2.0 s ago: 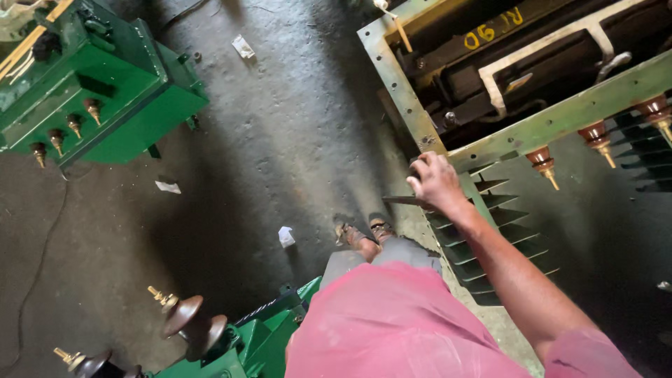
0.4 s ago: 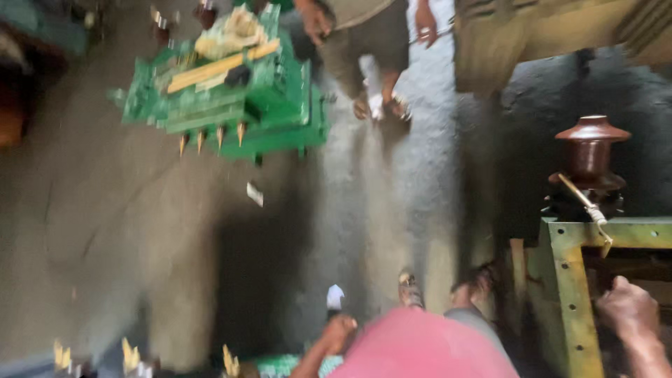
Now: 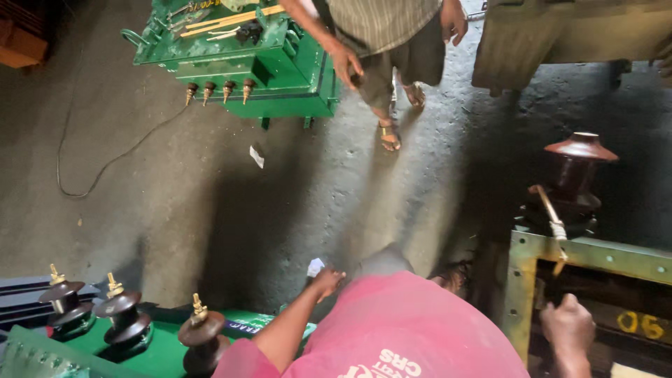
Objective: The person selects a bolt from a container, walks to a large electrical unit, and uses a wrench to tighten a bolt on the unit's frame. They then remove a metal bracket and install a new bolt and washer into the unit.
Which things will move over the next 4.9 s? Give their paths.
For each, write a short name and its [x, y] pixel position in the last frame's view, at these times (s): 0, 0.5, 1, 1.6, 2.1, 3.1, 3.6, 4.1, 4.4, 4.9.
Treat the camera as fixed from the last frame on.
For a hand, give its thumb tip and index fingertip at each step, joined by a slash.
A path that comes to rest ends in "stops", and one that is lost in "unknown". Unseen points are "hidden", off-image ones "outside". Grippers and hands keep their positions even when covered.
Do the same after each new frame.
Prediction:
silver open-ended wrench: hidden hidden hidden hidden hidden [164, 2] [180, 12] [216, 54] [245, 88] [316, 168]
left hand: [351, 270]/[347, 274] [378, 241]/[370, 243] [392, 217]/[385, 218] [307, 228]/[302, 238] [258, 170]/[260, 176] [172, 7]/[173, 6] [182, 10]/[184, 12] outside [287, 85]/[289, 87] [308, 167]/[316, 167]
right hand: [547, 300]/[562, 306] [538, 305]/[547, 310] [541, 275]/[545, 268] [430, 200]/[435, 199] [372, 149]/[380, 151] unknown

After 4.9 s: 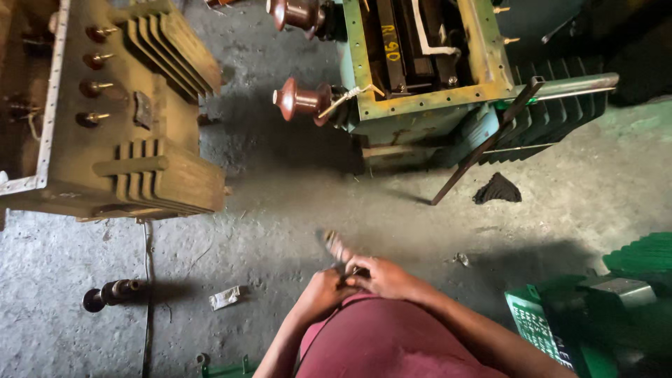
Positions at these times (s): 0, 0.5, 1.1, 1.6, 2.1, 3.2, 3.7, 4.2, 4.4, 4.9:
silver open-ended wrench: [353, 277] [414, 152] [431, 80] [429, 88] [428, 93] [428, 92] [427, 104] [426, 104] [426, 88] [426, 86]
small metal nut: [399, 88] [399, 88] [405, 90] [404, 106] [404, 109] hidden hidden hidden hidden hidden
left hand: [354, 289]/[349, 283] [384, 155]/[384, 143] [402, 95]/[403, 81] [405, 102]/[409, 99] [404, 103]/[410, 100] [417, 109]/[410, 112] [417, 111]/[410, 113] [416, 111]/[410, 113] [413, 115]/[408, 117] [415, 107]/[408, 112]
right hand: [349, 283]/[349, 271] [439, 154]/[439, 156] [446, 77]/[446, 79] [440, 77]/[440, 79] [441, 85]/[442, 88] [478, 46]/[467, 59] [476, 57]/[457, 68] [475, 45]/[456, 54] stops

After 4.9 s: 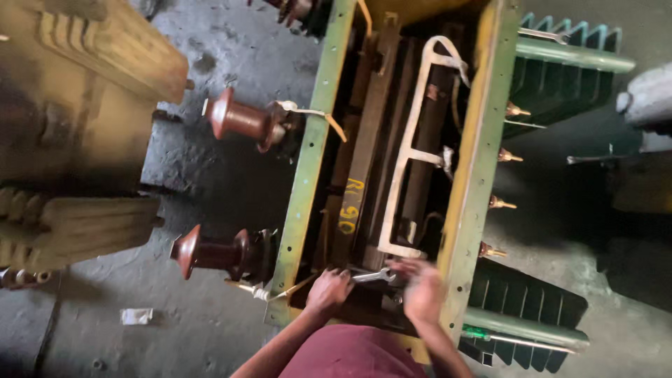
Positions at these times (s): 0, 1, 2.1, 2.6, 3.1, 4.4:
silver open-ended wrench: [366, 277] [372, 269] [367, 267] [360, 272] [379, 261] [365, 255]
left hand: [352, 283]/[345, 280] [358, 274]/[351, 273] [362, 280]/[353, 277] [340, 285]/[337, 263] [384, 264]/[376, 277] [365, 257]/[372, 264]
right hand: [433, 271]/[411, 264] [458, 257]/[434, 239] [399, 233]/[376, 241] [399, 231]/[377, 237] [397, 237]/[383, 235] [385, 224]/[363, 211]

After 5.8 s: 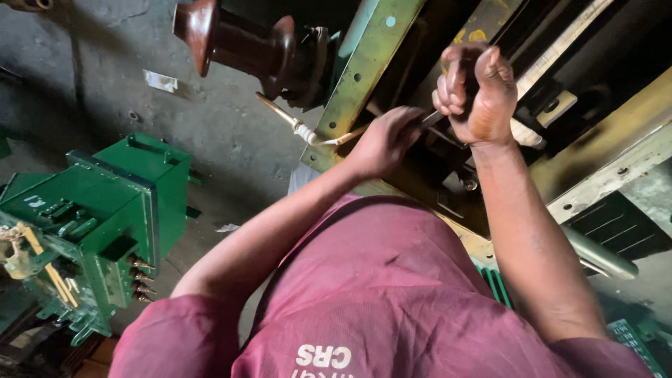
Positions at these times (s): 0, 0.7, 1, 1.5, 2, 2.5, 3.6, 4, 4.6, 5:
silver open-ended wrench: [435, 117] [433, 128] [432, 130] [438, 117] [445, 111] [442, 110] [433, 129] [431, 163] stops
left hand: [419, 134]/[419, 123] [418, 164]/[401, 149] [418, 167]/[402, 152] [435, 139]/[417, 131] [442, 130]/[430, 135] [441, 128]/[430, 134] [406, 141]/[411, 128] [400, 148]/[404, 139] [395, 142]/[399, 127] [394, 142]/[401, 127]
right hand: [501, 46]/[456, 58] [490, 54]/[463, 71] [486, 60]/[462, 76] [486, 58]/[452, 68] [617, 25]/[537, 25] [606, 20]/[522, 30] [443, 117]/[451, 109] [453, 179]/[463, 178] [476, 182]/[484, 184] [462, 183]/[469, 188]

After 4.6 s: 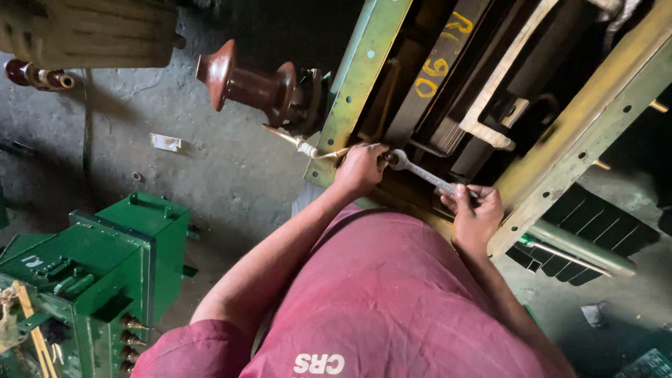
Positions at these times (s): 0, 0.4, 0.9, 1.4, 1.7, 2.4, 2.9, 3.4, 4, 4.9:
silver open-ended wrench: [426, 175] [422, 176] [416, 178] [414, 179] [409, 178] [412, 187] [407, 192] [409, 193] [410, 194] [416, 174]
left hand: [385, 161]/[387, 148] [384, 161]/[388, 147] [382, 162]/[383, 147] [380, 165]/[379, 149] [383, 169]/[383, 145] [392, 169]/[387, 121] [383, 173]/[378, 149] [386, 177]/[380, 171] [383, 175]/[379, 162] [389, 149]/[391, 112]
right hand: [463, 187]/[470, 189] [451, 191]/[458, 195] [435, 195]/[441, 193] [432, 194]/[435, 190] [421, 190]/[433, 184] [428, 205]/[430, 194] [425, 213]/[424, 199] [423, 211]/[428, 195] [425, 206]/[428, 197] [422, 186]/[431, 179]

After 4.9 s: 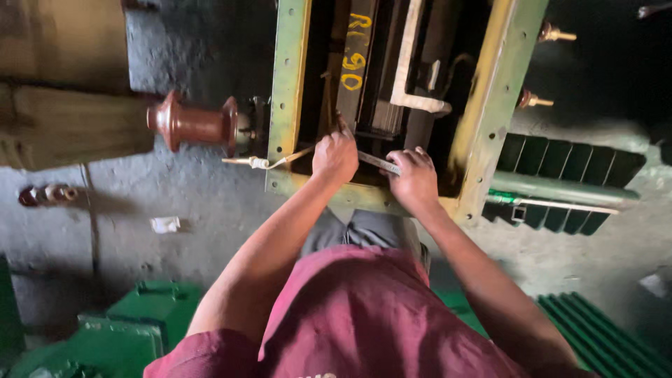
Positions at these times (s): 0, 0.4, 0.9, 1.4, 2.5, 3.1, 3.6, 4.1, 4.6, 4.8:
silver open-ended wrench: [378, 162] [373, 155] [372, 160] [361, 133] [407, 137] [489, 182] [507, 197] [508, 204] stops
left hand: [347, 148]/[337, 114] [346, 147]/[345, 131] [339, 153]/[335, 120] [350, 154]/[340, 148] [348, 153]/[343, 146] [341, 154]/[334, 144] [342, 155]/[344, 148] [342, 145]/[336, 148] [348, 149]/[345, 144] [349, 161]/[344, 147]
right hand: [387, 170]/[391, 159] [394, 137]/[403, 139] [435, 147]/[420, 151] [410, 82]/[409, 91] [414, 92]/[412, 91] [518, 135]/[502, 139] [559, 154]/[541, 160] [562, 159]/[546, 167] [553, 160]/[540, 169] [546, 161]/[534, 170]

